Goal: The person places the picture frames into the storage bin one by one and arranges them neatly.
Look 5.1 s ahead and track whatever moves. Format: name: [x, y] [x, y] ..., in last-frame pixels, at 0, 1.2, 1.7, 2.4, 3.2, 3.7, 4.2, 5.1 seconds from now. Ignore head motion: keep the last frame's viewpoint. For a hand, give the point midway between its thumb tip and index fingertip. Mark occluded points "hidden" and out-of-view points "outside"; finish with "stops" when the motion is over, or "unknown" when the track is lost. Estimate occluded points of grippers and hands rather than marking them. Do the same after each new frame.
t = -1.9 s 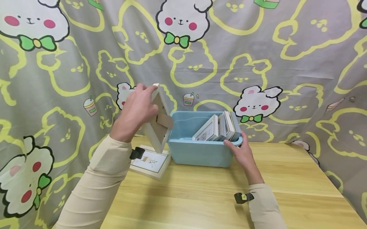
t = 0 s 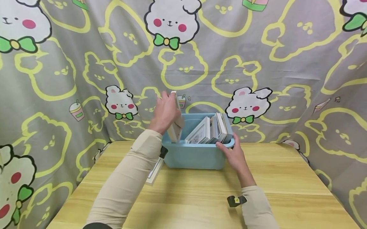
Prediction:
cream wooden picture frame: [174, 121] [179, 127] [180, 131] [179, 134] [183, 134] [188, 134] [193, 132] [202, 130]
left hand: [175, 101] [179, 111] [181, 116] [181, 120] [185, 121] [191, 121] [196, 118] [202, 120]

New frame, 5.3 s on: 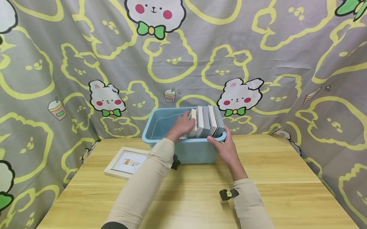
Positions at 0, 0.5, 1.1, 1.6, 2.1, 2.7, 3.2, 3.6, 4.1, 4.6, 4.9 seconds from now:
cream wooden picture frame with flower print: [128, 163] [128, 163] [128, 163] [128, 163] [128, 163] [128, 163] [128, 163] [128, 163] [128, 163] [122, 165] [120, 164]
left hand: [191, 114] [185, 112] [173, 113] unknown

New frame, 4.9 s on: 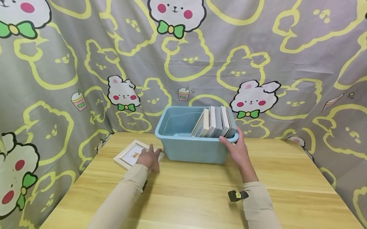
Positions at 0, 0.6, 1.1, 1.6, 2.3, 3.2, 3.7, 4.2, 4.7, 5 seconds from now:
cream wooden picture frame with flower print: [136, 156] [135, 156] [134, 155] [133, 154] [132, 153] [128, 146] [128, 145] [130, 140] [130, 132] [130, 127]
left hand: [156, 160] [156, 159] [155, 150] [152, 146] [150, 142] [137, 128] [133, 121] [132, 116] [134, 105] [136, 99]

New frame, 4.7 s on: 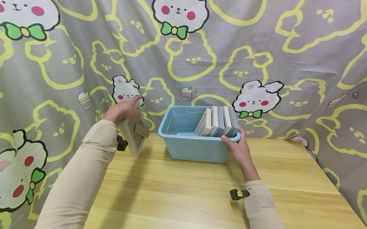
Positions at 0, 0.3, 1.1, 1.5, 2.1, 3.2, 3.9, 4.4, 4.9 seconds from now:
cream wooden picture frame with flower print: [134, 130] [135, 125] [143, 112] [150, 107] [160, 103] [176, 109] [183, 116] [186, 120] [187, 122]
left hand: [138, 105] [140, 98] [148, 81] [154, 78] [165, 73] [182, 81] [190, 90] [190, 97] [191, 99]

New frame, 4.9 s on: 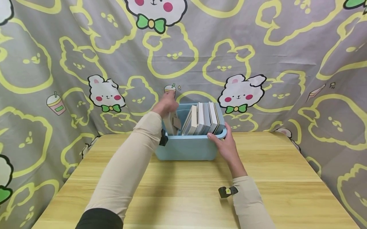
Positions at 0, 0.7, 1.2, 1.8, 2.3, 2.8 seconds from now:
cream wooden picture frame with flower print: [170, 122] [173, 125] [173, 125] [178, 125] [184, 124] [186, 123]
left hand: [174, 97] [178, 105] [178, 105] [182, 106] [188, 107] [183, 102]

